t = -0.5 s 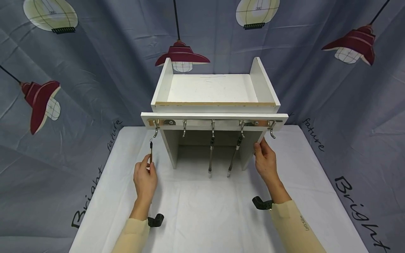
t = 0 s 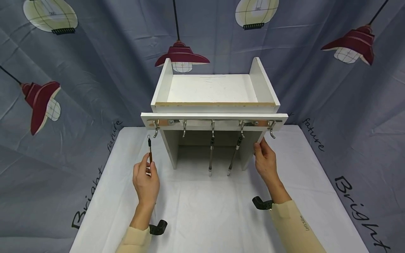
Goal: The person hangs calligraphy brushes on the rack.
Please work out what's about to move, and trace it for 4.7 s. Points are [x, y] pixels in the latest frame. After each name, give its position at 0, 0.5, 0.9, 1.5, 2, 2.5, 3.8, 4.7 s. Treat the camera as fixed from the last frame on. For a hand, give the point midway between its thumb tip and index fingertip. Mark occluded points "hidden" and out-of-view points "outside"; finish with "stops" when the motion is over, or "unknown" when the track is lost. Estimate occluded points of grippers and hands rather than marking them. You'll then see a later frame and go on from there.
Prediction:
dark-handled calligraphy brush: [151, 157] [156, 160] [165, 160] [176, 160] [180, 159] [181, 158] [184, 153] [184, 150]
left hand: [156, 158] [162, 161] [171, 163] [182, 161] [186, 163] [187, 162] [190, 155] [189, 150]

